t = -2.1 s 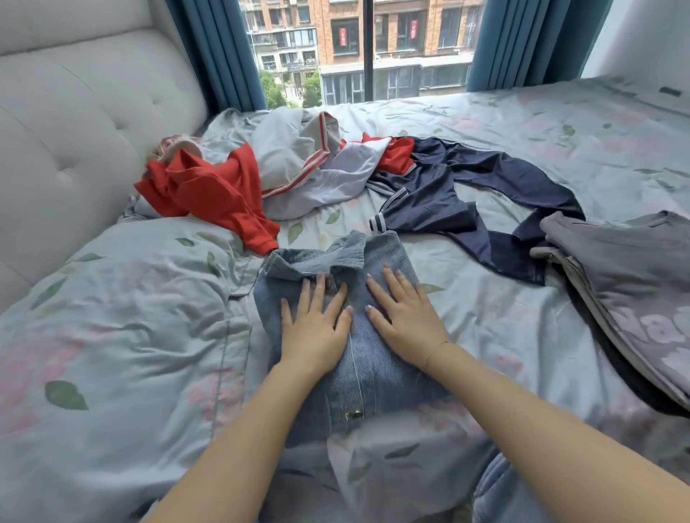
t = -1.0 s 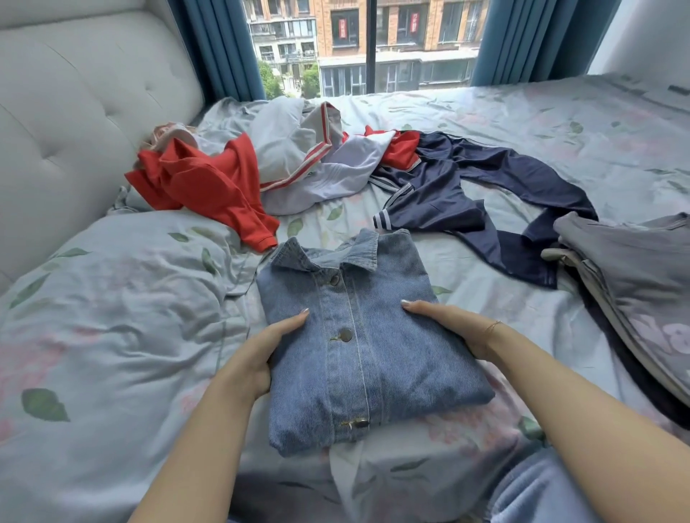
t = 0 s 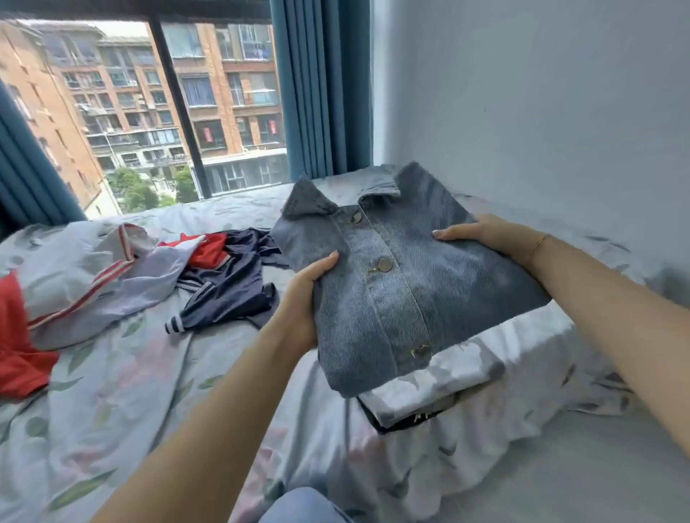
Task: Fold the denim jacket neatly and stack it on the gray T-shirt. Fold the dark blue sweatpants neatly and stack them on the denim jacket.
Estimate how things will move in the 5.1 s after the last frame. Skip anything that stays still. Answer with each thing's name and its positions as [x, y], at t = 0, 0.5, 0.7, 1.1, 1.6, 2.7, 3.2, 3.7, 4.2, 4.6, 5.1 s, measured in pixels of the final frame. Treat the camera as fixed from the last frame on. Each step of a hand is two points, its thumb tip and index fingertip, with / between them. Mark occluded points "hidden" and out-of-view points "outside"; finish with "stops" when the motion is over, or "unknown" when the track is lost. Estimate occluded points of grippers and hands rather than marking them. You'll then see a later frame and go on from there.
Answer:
blue denim jacket: [394, 275] [408, 332] [403, 339] [392, 325] stops
dark blue sweatpants with white stripes: [235, 278] [235, 278] [235, 278] [235, 278] [235, 278] [242, 282] [155, 318] [109, 378] [140, 389] [130, 432] [54, 465]
left hand: [342, 261]/[357, 267] [364, 312]/[349, 310] [365, 319]/[336, 320] [397, 337]/[389, 315] [369, 378]/[360, 349] [146, 422]/[142, 389] [117, 400]/[134, 409] [67, 480]/[93, 468] [66, 460]/[78, 455] [87, 423]/[95, 429] outside
right hand: [429, 234]/[427, 234] [439, 291]/[440, 290] [435, 303]/[444, 296] [405, 330]/[400, 305] [397, 331]/[395, 307] [274, 331]/[278, 318] [115, 434]/[115, 439] [134, 373]/[152, 379] [144, 414]/[105, 398] [155, 471]/[115, 493] [36, 479]/[52, 487]

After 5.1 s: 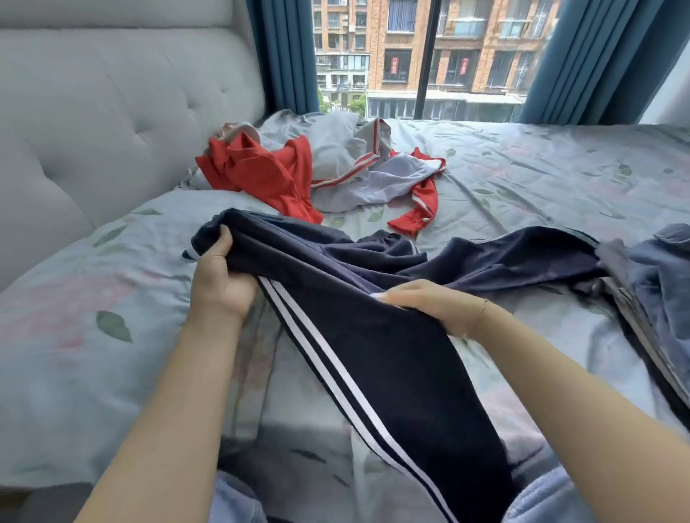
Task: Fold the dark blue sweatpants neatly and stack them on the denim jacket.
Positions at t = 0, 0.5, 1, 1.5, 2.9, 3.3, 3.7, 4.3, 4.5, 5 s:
dark blue sweatpants with white stripes: [361, 302] [301, 256] [294, 277] [303, 279] [336, 319] [314, 327] [290, 319] [277, 321] [274, 313] [229, 277]
left hand: [231, 222]/[252, 218] [48, 210]/[22, 212] [163, 279]/[109, 248] [375, 345]/[381, 317] [433, 372]/[432, 336] [277, 302]/[292, 294] [56, 268]/[53, 255] [127, 267]/[140, 302] [145, 284]/[144, 299] [44, 253]/[20, 266]
right hand: [372, 307]/[377, 319] [325, 215]/[335, 226] [343, 267]/[335, 249] [440, 389]/[455, 382] [545, 358]/[547, 326] [358, 320]/[347, 294] [263, 248]/[266, 244] [247, 228]/[255, 231] [226, 165]/[229, 164] [154, 83]/[182, 88]

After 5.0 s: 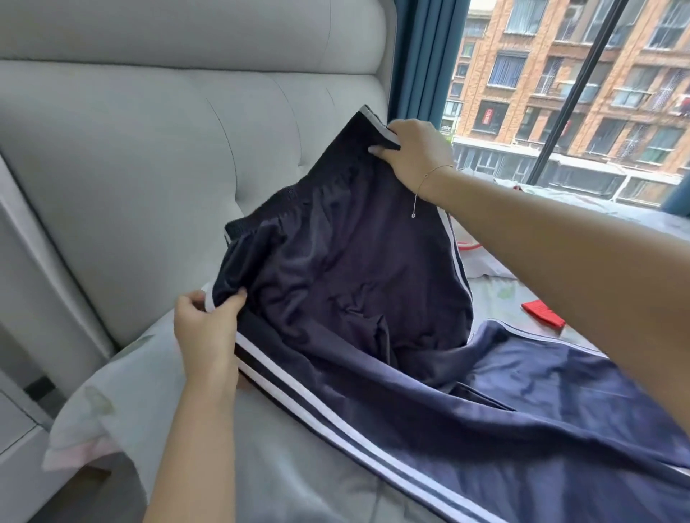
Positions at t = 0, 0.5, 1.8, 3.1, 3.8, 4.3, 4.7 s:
dark blue sweatpants with white stripes: [399, 350] [382, 360] [403, 398] [434, 431] [489, 451] [552, 492] [557, 503]
left hand: [245, 287]/[221, 293] [231, 269]/[252, 269] [238, 299]/[197, 323] [436, 381]/[431, 359] [501, 426]/[476, 407] [504, 444]/[519, 458] [445, 489]/[467, 499]
right hand: [371, 144]/[392, 151] [327, 131]/[341, 121] [382, 304]/[361, 289] [554, 412]/[541, 402] [595, 365]/[595, 375] outside outside

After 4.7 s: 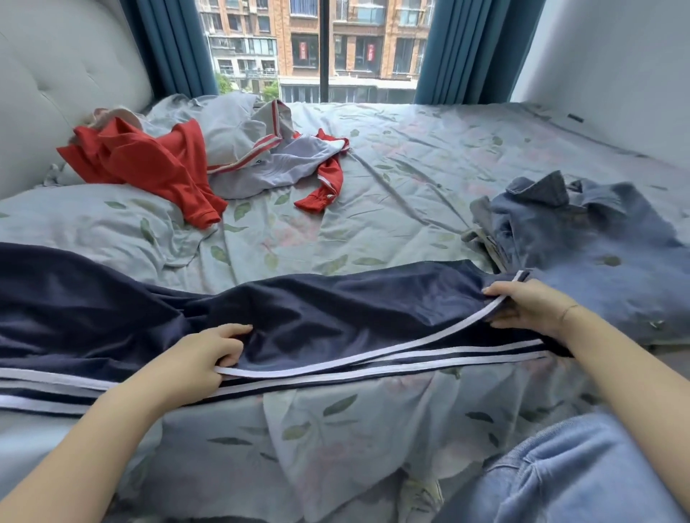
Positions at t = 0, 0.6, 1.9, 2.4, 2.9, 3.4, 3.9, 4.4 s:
dark blue sweatpants with white stripes: [275, 329] [306, 336] [306, 336] [224, 339] [187, 350] [184, 341] [202, 329] [222, 327]
left hand: [202, 369]/[215, 365] [303, 332]/[313, 309] [363, 355]/[366, 324] [171, 303]/[164, 279] [114, 346]/[103, 336] [71, 303]/[29, 288] [85, 207]/[86, 217] [142, 249]/[143, 235]
right hand: [485, 295]/[486, 297] [471, 271]/[465, 260] [453, 310]/[461, 284] [275, 305]/[266, 263] [225, 358]/[240, 353] [218, 301]/[215, 263] [214, 274]/[239, 291] [263, 291]/[278, 291]

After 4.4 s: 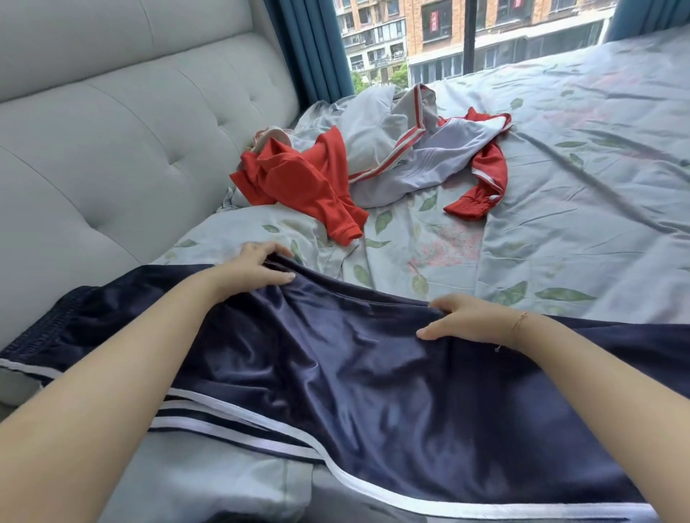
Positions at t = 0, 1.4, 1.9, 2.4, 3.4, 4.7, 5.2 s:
dark blue sweatpants with white stripes: [372, 383] [330, 400] [322, 413] [322, 413] [407, 428] outside [98, 424]
left hand: [292, 276]/[293, 261] [171, 419]/[214, 387] [156, 374]/[141, 339] [323, 343]/[328, 307] [264, 347]/[281, 332] [287, 345]/[286, 321] [79, 349]/[86, 325]
right hand: [416, 333]/[434, 334] [370, 490]/[345, 462] [353, 457]/[336, 397] [426, 399]/[410, 334] [583, 366]/[577, 324] [477, 284]/[493, 303] [157, 277]/[160, 271]

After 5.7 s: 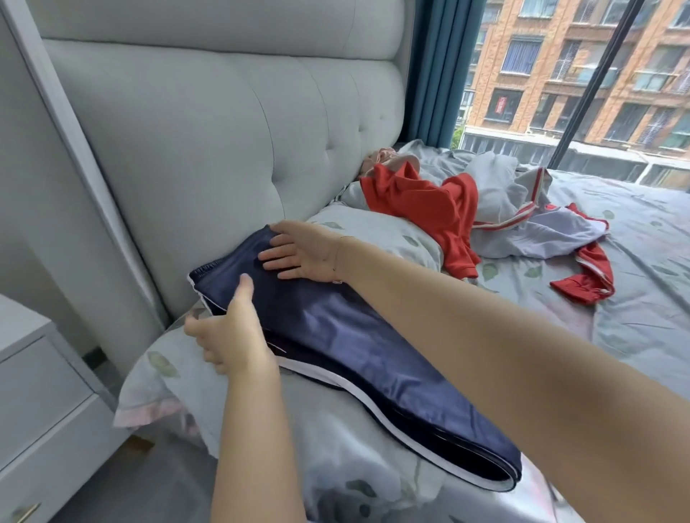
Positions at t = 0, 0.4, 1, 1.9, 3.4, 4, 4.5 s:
dark blue sweatpants with white stripes: [345, 345] [364, 338] [494, 380] [475, 386] [611, 453] [600, 445] [611, 448]
left hand: [234, 272]/[201, 309] [250, 284]/[235, 283] [423, 301]/[438, 241] [430, 350]/[417, 342] [543, 411]/[526, 371] [556, 373]/[534, 348] [603, 406]/[584, 414]
right hand: [270, 231]/[268, 248] [427, 332]/[415, 307] [525, 372]/[494, 369] [521, 388]/[512, 374] [670, 419]/[687, 397] outside [664, 439]/[642, 436]

